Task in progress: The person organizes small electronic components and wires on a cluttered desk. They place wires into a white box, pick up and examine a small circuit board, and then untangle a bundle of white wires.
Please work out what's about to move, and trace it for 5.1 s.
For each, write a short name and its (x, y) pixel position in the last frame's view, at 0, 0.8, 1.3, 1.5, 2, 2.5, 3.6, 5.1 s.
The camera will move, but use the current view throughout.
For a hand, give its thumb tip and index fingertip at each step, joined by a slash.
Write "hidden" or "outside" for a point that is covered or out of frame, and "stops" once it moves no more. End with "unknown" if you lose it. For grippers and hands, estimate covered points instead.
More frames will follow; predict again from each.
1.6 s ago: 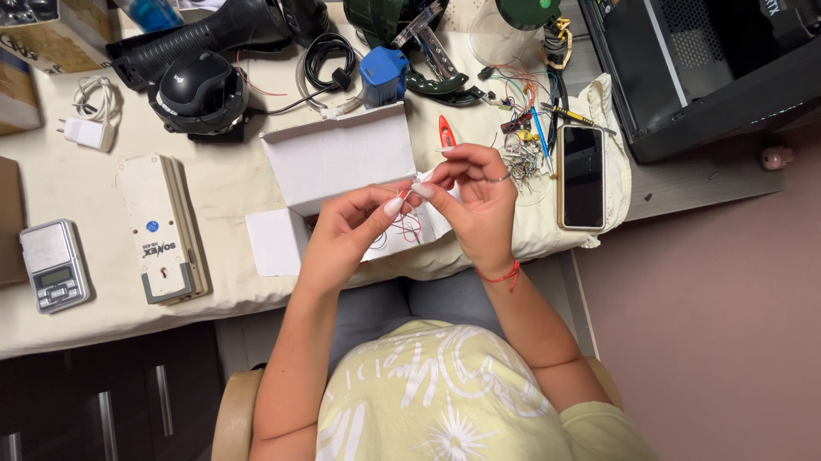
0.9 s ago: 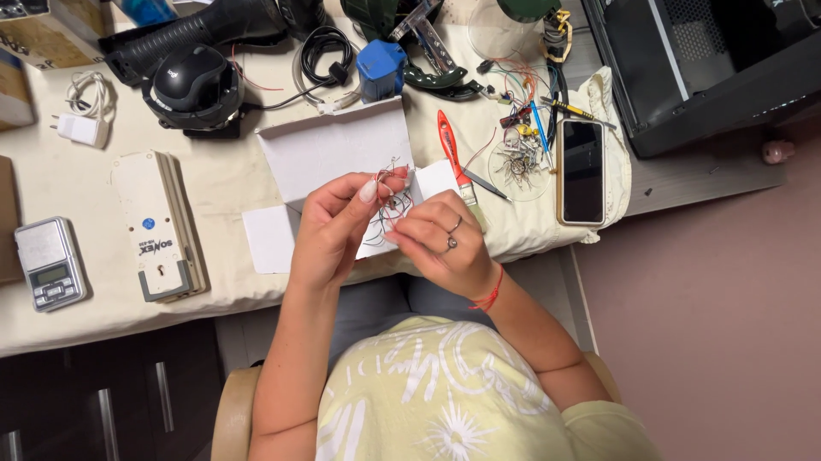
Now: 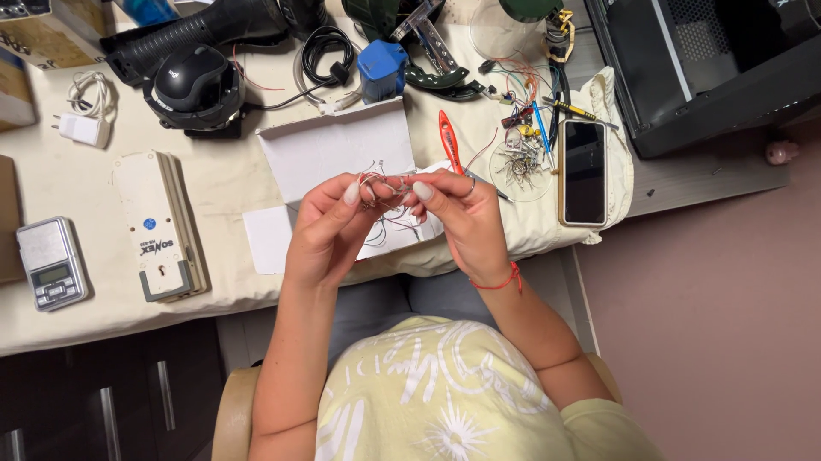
bundle of thin red and white wires: (386, 196) (407, 207) (410, 219) (414, 226) (411, 227) (406, 209) (410, 183) (404, 195)
left hand: (355, 190)/(371, 199) (387, 209)/(399, 217) (392, 226)/(405, 236) (395, 235)/(406, 249) (394, 236)/(406, 247) (382, 216)/(398, 226) (407, 189)/(414, 187) (406, 190)/(413, 189)
right hand: (418, 188)/(408, 179) (423, 188)/(418, 183) (421, 198)/(414, 197) (415, 213)/(409, 210) (421, 211)/(415, 210) (430, 197)/(427, 190) (433, 174)/(419, 167) (408, 211)/(414, 210)

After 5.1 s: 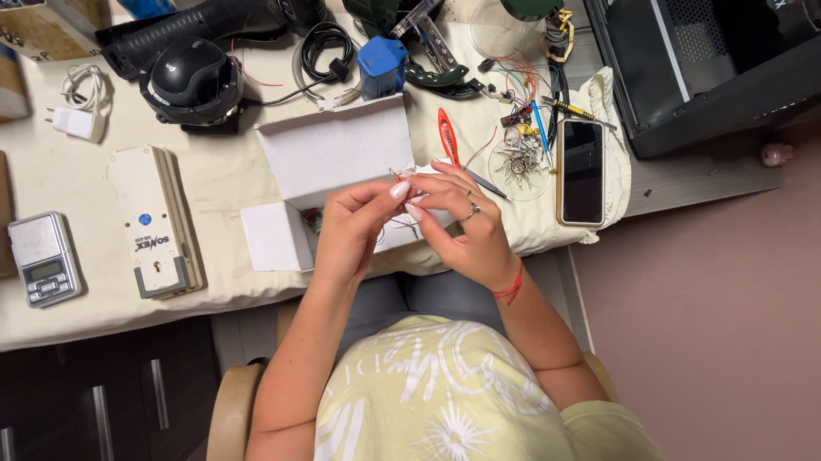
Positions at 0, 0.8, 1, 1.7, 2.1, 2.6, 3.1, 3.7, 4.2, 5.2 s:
bundle of thin red and white wires: (405, 192) (399, 183) (401, 182) (405, 180) (404, 179) (400, 180) (403, 205) (415, 228) (418, 227) (406, 215)
left hand: (408, 187)/(414, 186) (396, 180)/(405, 174) (398, 180)/(407, 174) (407, 175)/(419, 169) (402, 174)/(413, 169) (397, 175)/(407, 173) (404, 190)/(386, 168) (403, 228)/(414, 219) (401, 228)/(410, 225) (397, 217)/(402, 213)
right hand: (409, 208)/(415, 206) (404, 193)/(419, 189) (404, 192)/(419, 188) (413, 185)/(417, 187) (411, 183)/(413, 185) (405, 184)/(408, 185) (411, 200)/(413, 202) (420, 229)/(426, 226) (422, 239)/(429, 219) (418, 226)/(409, 223)

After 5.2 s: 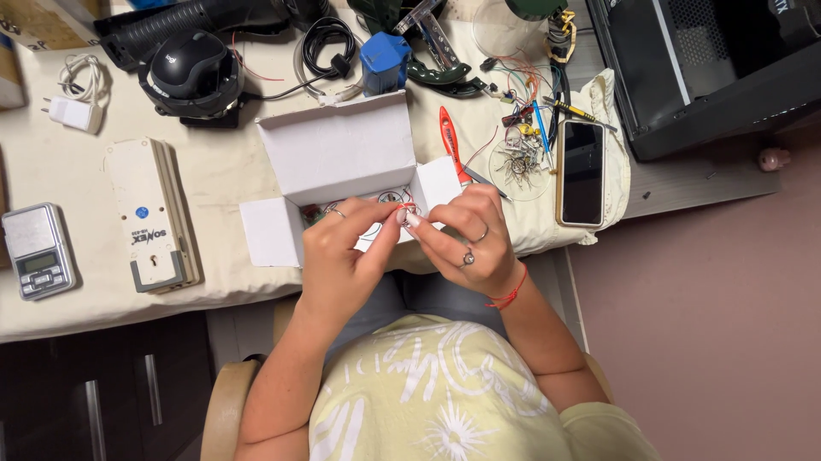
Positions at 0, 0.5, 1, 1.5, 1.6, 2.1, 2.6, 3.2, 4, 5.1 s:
bundle of thin red and white wires: (407, 213) (407, 212) (400, 216) (418, 234) (418, 235) (424, 241) (425, 243) (421, 238) (420, 242) (409, 222)
left hand: (398, 215)/(403, 210) (400, 214)/(408, 210) (395, 207)/(402, 211) (408, 228)/(418, 226) (408, 229)/(419, 223) (413, 234)/(423, 226) (417, 237)/(428, 229) (410, 234)/(422, 225) (410, 241)/(419, 237) (407, 219)/(412, 214)
right hand: (419, 224)/(410, 220) (413, 229)/(405, 218) (440, 217)/(432, 205) (432, 225)/(425, 210) (430, 225)/(428, 207) (424, 237)/(431, 209) (427, 242)/(437, 208) (423, 230)/(459, 221) (426, 217)/(420, 215) (418, 224)/(416, 221)

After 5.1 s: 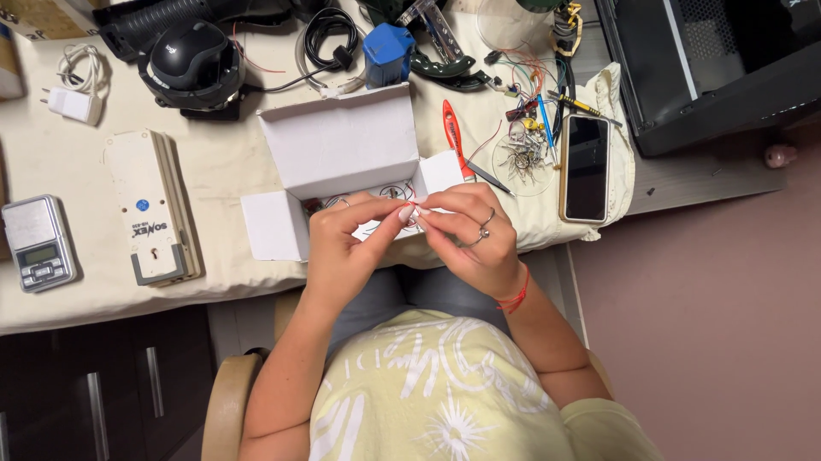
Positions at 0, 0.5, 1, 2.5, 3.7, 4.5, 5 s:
bundle of thin red and white wires: (412, 216) (414, 227) (414, 227) (422, 233) (423, 218) (423, 236) (423, 241)
left hand: (410, 213)/(415, 208) (411, 220)/(417, 208) (414, 224)/(413, 212) (415, 226)/(420, 215) (419, 228)/(424, 205) (417, 242)/(422, 245) (415, 237)/(416, 230)
right hand: (421, 218)/(420, 216) (421, 228)/(421, 231) (427, 236)/(431, 232) (423, 232)/(420, 211) (431, 212)/(431, 209) (429, 230)/(426, 224) (429, 245)/(427, 228)

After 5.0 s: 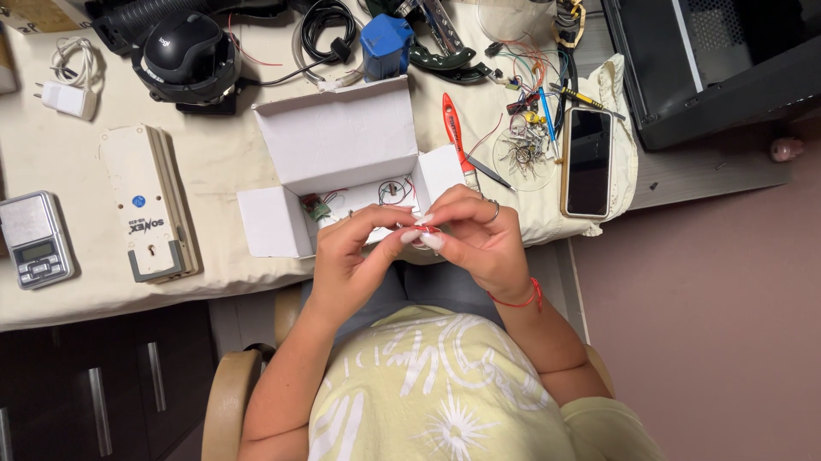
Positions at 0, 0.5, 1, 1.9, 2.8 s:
bundle of thin red and white wires: (422, 236) (424, 232) (418, 227) (408, 209) (401, 203)
left hand: (413, 232)/(415, 224) (416, 221)/(422, 218) (411, 218)/(413, 215) (402, 210)/(401, 191) (403, 211)/(384, 182)
right hand: (428, 240)/(426, 222) (428, 216)/(430, 215) (427, 217)/(429, 216) (418, 200)/(411, 196) (406, 190)/(402, 187)

